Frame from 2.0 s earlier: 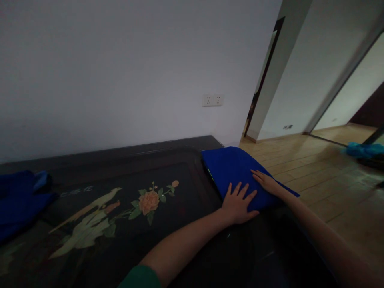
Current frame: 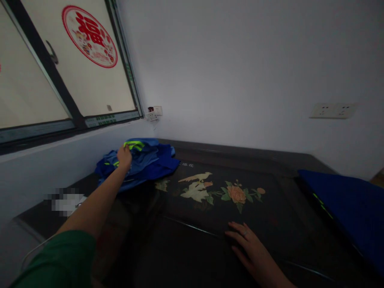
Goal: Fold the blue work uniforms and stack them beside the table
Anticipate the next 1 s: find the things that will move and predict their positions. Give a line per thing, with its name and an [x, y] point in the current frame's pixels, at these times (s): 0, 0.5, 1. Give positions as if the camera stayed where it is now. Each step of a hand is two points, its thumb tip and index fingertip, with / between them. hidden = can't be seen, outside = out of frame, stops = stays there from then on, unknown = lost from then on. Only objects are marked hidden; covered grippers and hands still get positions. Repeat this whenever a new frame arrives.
light blue work shirt with neon stripe: [133, 158] [179, 170] [266, 252]
left hand: [127, 146]/[131, 148] [221, 172]/[223, 177] [236, 226]/[243, 224]
right hand: [234, 247]/[224, 236] [255, 222]/[249, 211] [317, 203]/[298, 203]

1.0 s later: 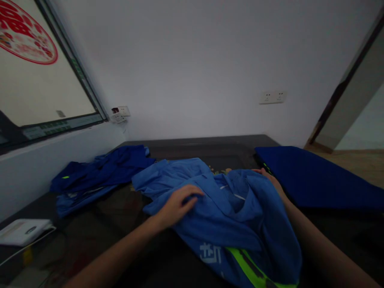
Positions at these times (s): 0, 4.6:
light blue work shirt with neon stripe: [225, 214] [209, 265]
left hand: [196, 199]/[204, 196] [184, 197]/[189, 191]
right hand: [260, 168]/[250, 172] [243, 198]/[240, 199]

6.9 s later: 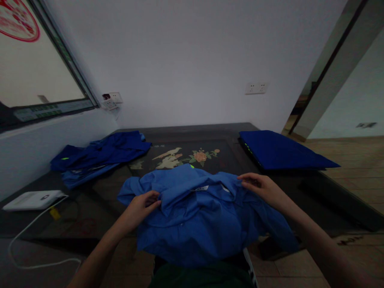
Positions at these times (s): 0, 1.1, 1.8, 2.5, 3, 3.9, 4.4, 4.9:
light blue work shirt with neon stripe: [199, 214] [197, 213] [197, 216] [196, 213] [197, 212] [195, 190] [188, 150] [181, 118]
left hand: [163, 203]/[162, 198] [176, 195]/[175, 182] [170, 189]/[177, 180] [163, 163]/[167, 164] [150, 158]/[149, 159] [141, 116]/[144, 122] unknown
right hand: [240, 185]/[236, 182] [236, 187]/[233, 177] [234, 180]/[228, 174] [230, 181]/[228, 183] [225, 171]/[223, 173] [238, 130]/[235, 132] unknown

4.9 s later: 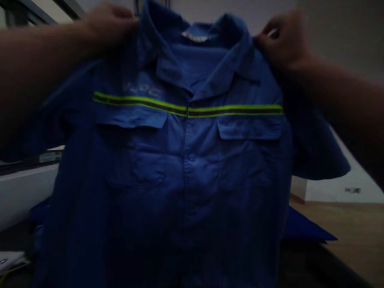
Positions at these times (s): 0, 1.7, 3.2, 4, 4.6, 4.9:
light blue work shirt with neon stripe: [186, 164] [193, 146] [193, 190] [190, 188] [189, 191] [186, 187]
right hand: [261, 26]/[256, 38] [240, 68]/[244, 69] [212, 144]/[213, 140] [210, 133]/[210, 129] [170, 141]/[174, 138] [171, 141]/[174, 138]

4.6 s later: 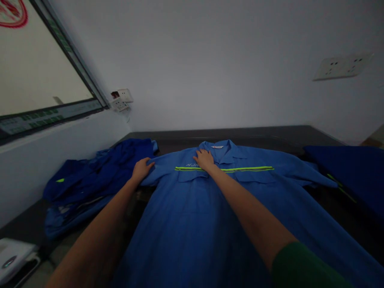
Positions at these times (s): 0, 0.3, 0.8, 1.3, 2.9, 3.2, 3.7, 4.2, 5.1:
left hand: [154, 162]/[153, 162] [151, 152]/[150, 152] [148, 176]/[144, 171] [148, 183]/[148, 171] [194, 155]/[193, 151] [193, 156]/[192, 150] [193, 155]/[191, 149] [244, 156]/[246, 151] unknown
right hand: [194, 157]/[196, 153] [194, 157]/[196, 152] [194, 157]/[196, 152] [194, 157]/[196, 152] [196, 156]/[193, 153] [196, 156]/[193, 153] [257, 139]/[252, 136] [299, 165]/[298, 162] [332, 162]/[330, 160]

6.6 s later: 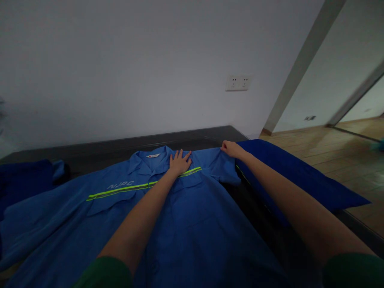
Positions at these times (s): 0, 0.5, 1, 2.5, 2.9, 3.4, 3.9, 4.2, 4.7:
light blue work shirt with neon stripe: [161, 220] [163, 220] [160, 224] outside outside outside outside outside outside
right hand: [222, 150]/[223, 149] [221, 150]/[216, 148] [206, 165]/[207, 157] outside outside outside outside unknown

